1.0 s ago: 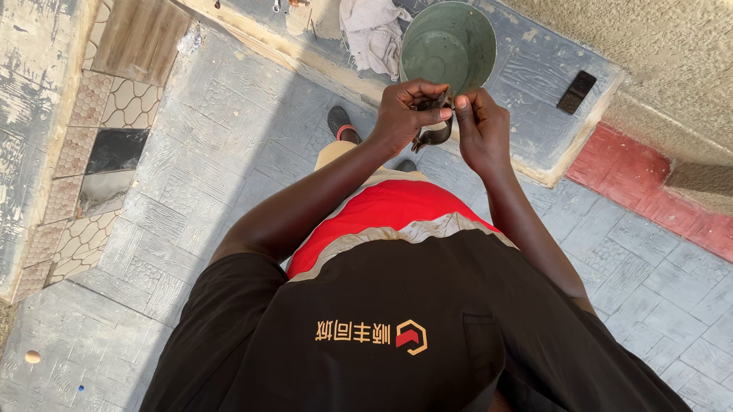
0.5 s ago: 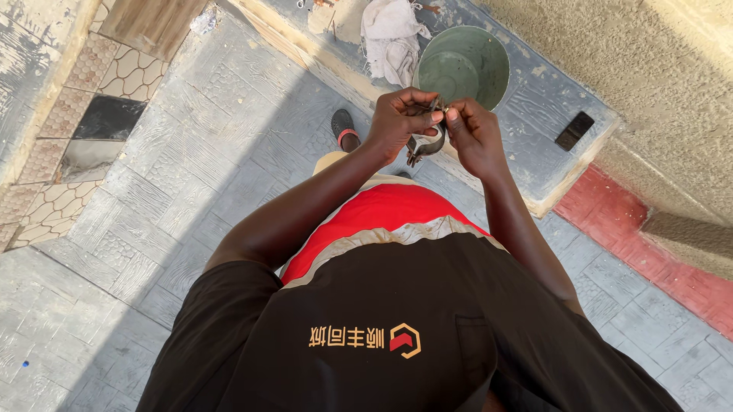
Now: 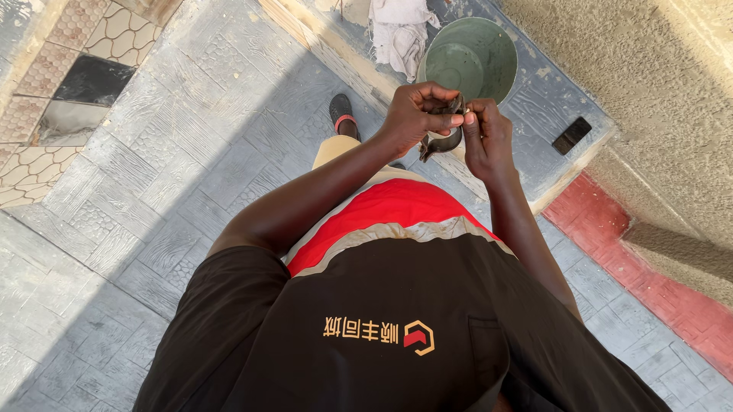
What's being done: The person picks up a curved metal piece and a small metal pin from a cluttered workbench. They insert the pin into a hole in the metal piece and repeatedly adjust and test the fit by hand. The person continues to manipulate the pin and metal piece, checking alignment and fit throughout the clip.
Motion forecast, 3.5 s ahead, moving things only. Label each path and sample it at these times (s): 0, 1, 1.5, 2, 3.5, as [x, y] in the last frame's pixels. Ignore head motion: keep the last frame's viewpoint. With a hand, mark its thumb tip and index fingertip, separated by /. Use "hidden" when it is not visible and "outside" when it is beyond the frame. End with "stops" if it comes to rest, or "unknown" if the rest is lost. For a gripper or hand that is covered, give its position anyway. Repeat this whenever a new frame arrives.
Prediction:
curved dark metal clamp: [451, 137] [412, 140] [409, 130] stops
small metal pin: [466, 111] [434, 116] [420, 93] [417, 88] [417, 86]
left hand: [456, 120]/[456, 100] [428, 123]/[426, 107] [415, 99]/[415, 85] [416, 100]/[413, 84] [411, 92]/[412, 83]
right hand: [470, 117]/[469, 118] [453, 112]/[436, 117] [425, 102]/[423, 105] [423, 86]/[421, 105] [421, 81]/[420, 101]

